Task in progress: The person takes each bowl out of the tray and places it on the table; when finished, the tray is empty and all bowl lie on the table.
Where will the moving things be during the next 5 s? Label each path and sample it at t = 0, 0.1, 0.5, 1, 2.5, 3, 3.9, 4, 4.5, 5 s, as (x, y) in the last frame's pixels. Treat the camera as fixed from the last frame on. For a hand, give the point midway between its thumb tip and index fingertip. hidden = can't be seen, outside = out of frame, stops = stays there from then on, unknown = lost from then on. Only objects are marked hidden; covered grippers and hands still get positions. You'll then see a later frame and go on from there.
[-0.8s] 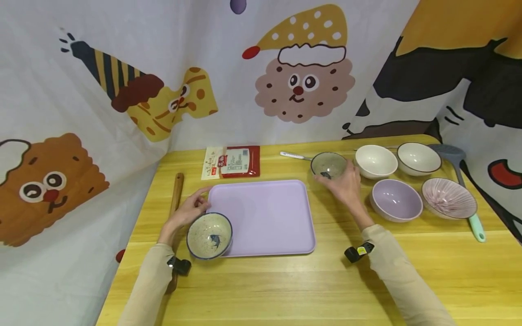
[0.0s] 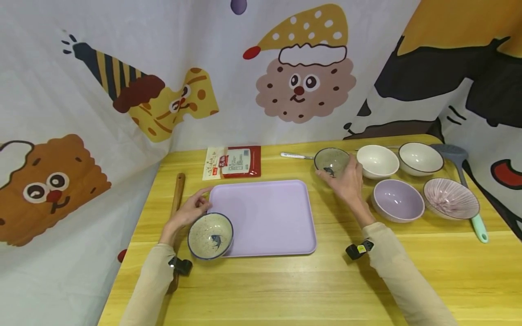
beige bowl with blue rim and fish motif: (210, 236) (210, 236) (210, 236) (210, 236) (210, 236) (210, 236) (231, 220) (236, 217) (266, 207) (308, 198)
right hand: (338, 161) (339, 161) (330, 157) (289, 168) (211, 236) (210, 237) (234, 219) (238, 217) (268, 207) (311, 198)

